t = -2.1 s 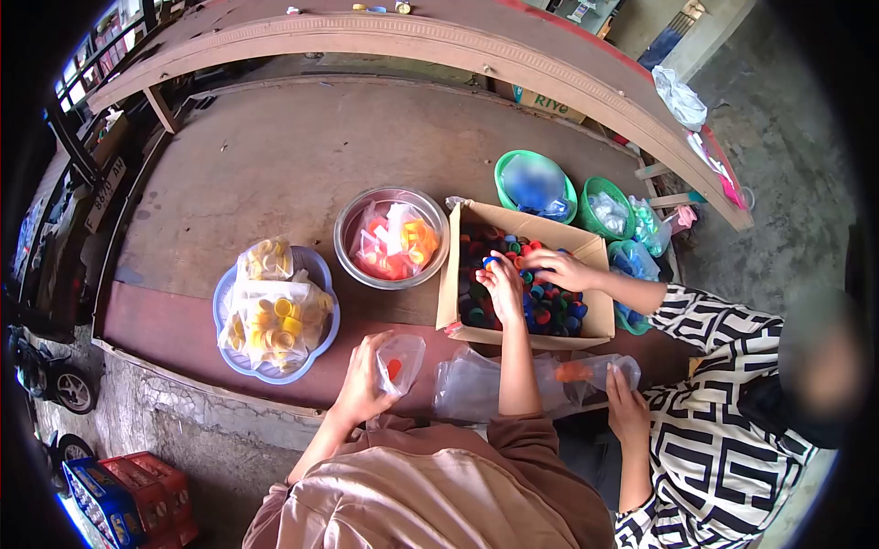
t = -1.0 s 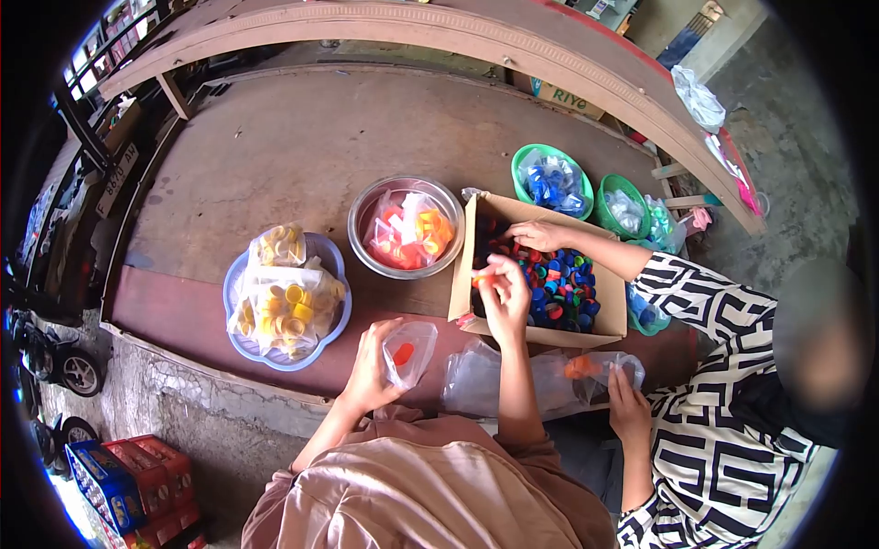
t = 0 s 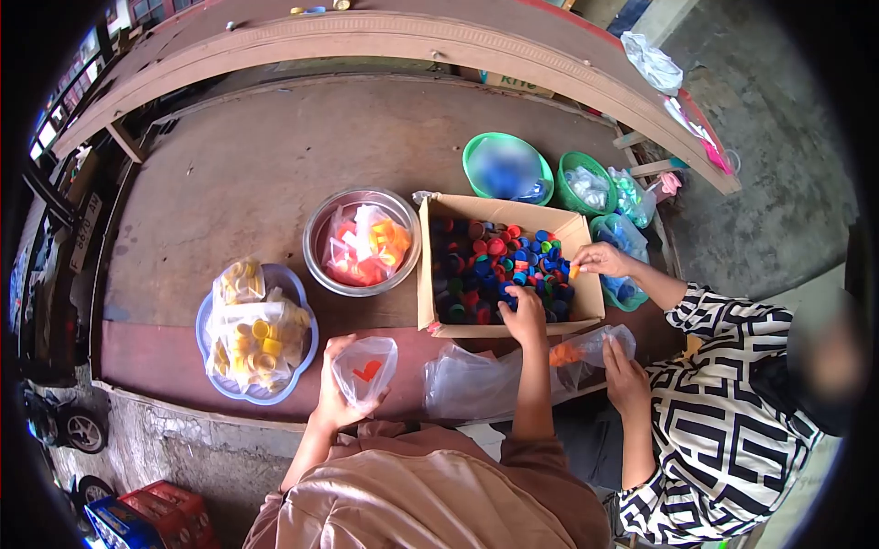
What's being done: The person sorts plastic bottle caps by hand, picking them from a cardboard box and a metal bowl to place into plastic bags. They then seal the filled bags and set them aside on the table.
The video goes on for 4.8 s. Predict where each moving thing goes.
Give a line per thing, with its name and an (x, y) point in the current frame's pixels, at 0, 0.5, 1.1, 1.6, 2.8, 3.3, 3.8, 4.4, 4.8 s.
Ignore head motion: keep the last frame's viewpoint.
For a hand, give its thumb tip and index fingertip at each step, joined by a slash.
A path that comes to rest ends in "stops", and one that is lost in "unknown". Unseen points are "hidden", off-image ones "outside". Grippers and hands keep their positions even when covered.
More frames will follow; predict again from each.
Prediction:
small clear plastic bag with red caps: (364, 371) (365, 356) (364, 350) stops
red-orange bottle cap: hidden hidden hidden hidden (439, 267) (362, 349) hidden hidden hidden
left hand: (387, 391)/(351, 341) (385, 379)/(353, 329) (379, 373)/(354, 324) (373, 372)/(349, 324) (373, 366)/(349, 316) (374, 370)/(349, 320) (377, 371)/(355, 321) stops
right hand: (501, 303)/(508, 290) (509, 260)/(519, 245) (515, 248)/(512, 244) (497, 256)/(495, 251) (446, 266)/(446, 258) (461, 272)/(471, 250) (469, 266)/(479, 256) (503, 264)/(522, 256) (475, 268)/(488, 268)

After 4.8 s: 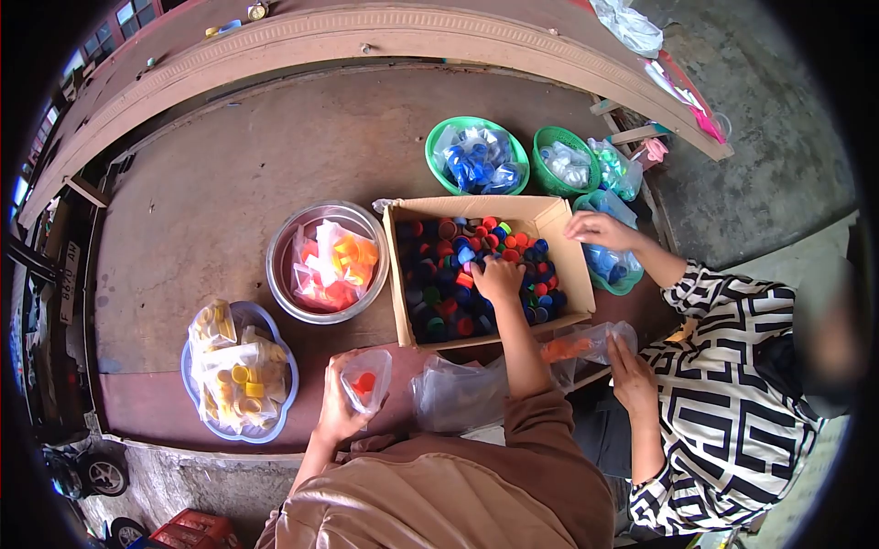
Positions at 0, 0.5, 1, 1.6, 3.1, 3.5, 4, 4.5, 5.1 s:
small clear plastic bag with red caps: (365, 380) (357, 379) (363, 383) (357, 386) (360, 402) (341, 429) (356, 436) (355, 440) (356, 429)
red-orange bottle cap: hidden hidden hidden hidden (400, 345) (359, 425) stops
left hand: (381, 399)/(351, 354) (372, 398)/(341, 353) (380, 403)/(347, 357) (375, 404)/(341, 360) (379, 417)/(339, 377) (371, 428)/(313, 415) (378, 435)/(345, 420) stops
right hand: (473, 266)/(488, 263) (508, 241)/(514, 245) (408, 344)/(408, 338) (454, 259)/(458, 251) (397, 359)/(386, 346) (363, 433)/(336, 397) (361, 437)/(339, 409) (366, 433)/(349, 415) (370, 434)/(354, 418)

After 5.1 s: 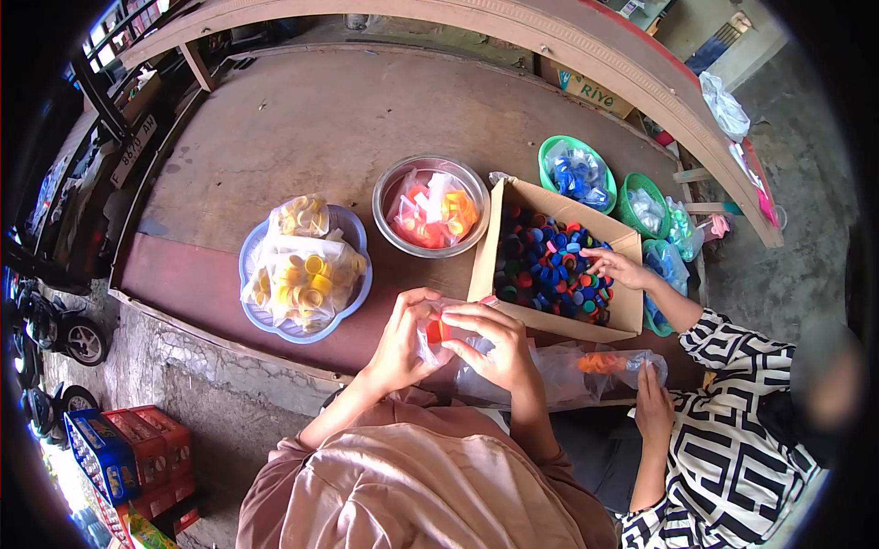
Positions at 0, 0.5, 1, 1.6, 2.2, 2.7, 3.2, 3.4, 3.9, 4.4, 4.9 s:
small clear plastic bag with red caps: (438, 334) (434, 333) (437, 337) (435, 335) (432, 327) (428, 318) (445, 314) (441, 313) (434, 305) (437, 310) (443, 315)
red-orange bottle cap: (445, 328) (450, 323) (452, 331) (446, 327) (518, 273) hidden hidden hidden hidden hidden hidden
orange bottle cap: hidden hidden hidden hidden hidden (543, 231) (502, 270) hidden hidden hidden hidden
left hand: (454, 349)/(438, 312) (451, 345)/(436, 312) (455, 349)/(443, 316) (453, 349)/(438, 314) (445, 347)/(417, 291) (437, 338)/(416, 284) (452, 336)/(434, 282) (453, 336)/(434, 279) (442, 327)/(422, 272) (446, 332)/(427, 278) (450, 338)/(434, 284)
right hand: (450, 342)/(448, 317) (453, 340)/(450, 310) (455, 346)/(451, 317) (452, 342)/(450, 308) (511, 280)/(520, 258) (539, 237)/(545, 235) (499, 278)/(506, 278) (462, 313)/(461, 285) (578, 283)/(580, 277) (565, 281)/(573, 281) (534, 271)/(534, 271)

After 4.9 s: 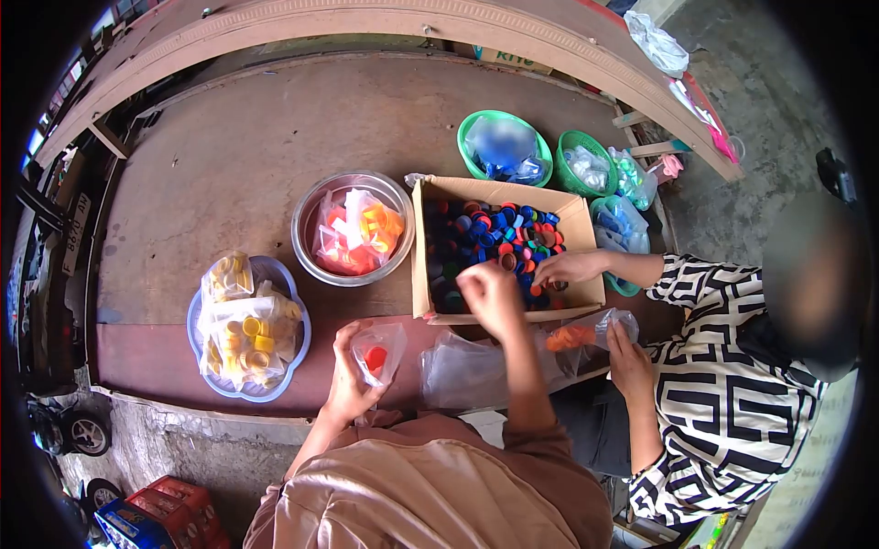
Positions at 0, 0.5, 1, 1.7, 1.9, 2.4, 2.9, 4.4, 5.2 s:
red bottle cap: hidden hidden (505, 259) (380, 366) (378, 365) hidden hidden hidden hidden
right hand: (465, 280)/(465, 279) (508, 257)/(511, 255) (512, 250)/(507, 249) (395, 347)/(396, 343) (498, 283)/(503, 282) (532, 293)/(544, 282) (399, 363)/(407, 335) (514, 238)/(523, 233) (525, 242)/(528, 241)

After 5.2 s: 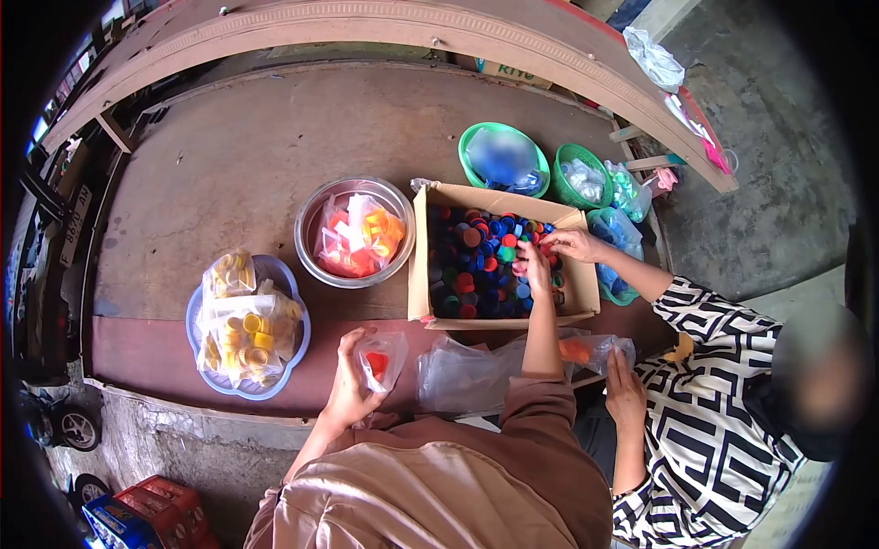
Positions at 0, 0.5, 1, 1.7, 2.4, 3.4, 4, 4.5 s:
right hand: (520, 252)/(522, 251) (512, 287)/(512, 285) (525, 278)/(524, 272) (542, 282)/(546, 280) (530, 288)/(534, 271) (549, 292)/(553, 289) (537, 280)/(545, 284) (532, 298)/(537, 279)

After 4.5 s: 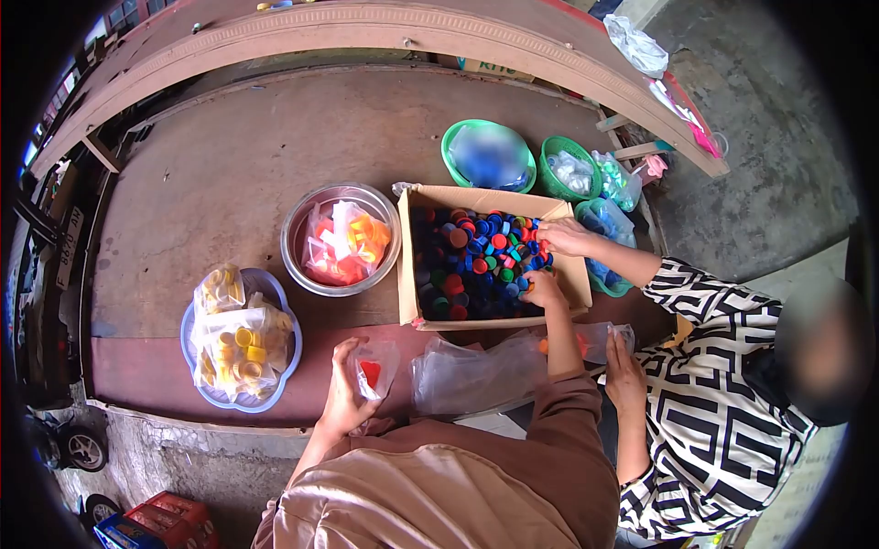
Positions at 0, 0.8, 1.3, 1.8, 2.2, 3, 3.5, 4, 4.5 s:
small clear plastic bag with red caps: (372, 369) (376, 342) (381, 335) (386, 334) (387, 323) (386, 324) (385, 328) (382, 343) (390, 353)
left hand: (384, 386)/(357, 343) (386, 360)/(364, 313) (390, 354)/(371, 308) (402, 346)/(380, 297) (393, 341)/(375, 292) (393, 342)/(376, 294) (394, 345)/(375, 299) (390, 359)/(369, 316) (400, 369)/(376, 324)
right hand: (521, 295)/(525, 275) (534, 286)/(535, 282) (550, 292)/(553, 289) (387, 334)/(388, 314) (520, 312)/(523, 304) (505, 313)/(512, 306) (486, 318)/(497, 314) (486, 316)/(494, 317) (473, 314)/(459, 301)

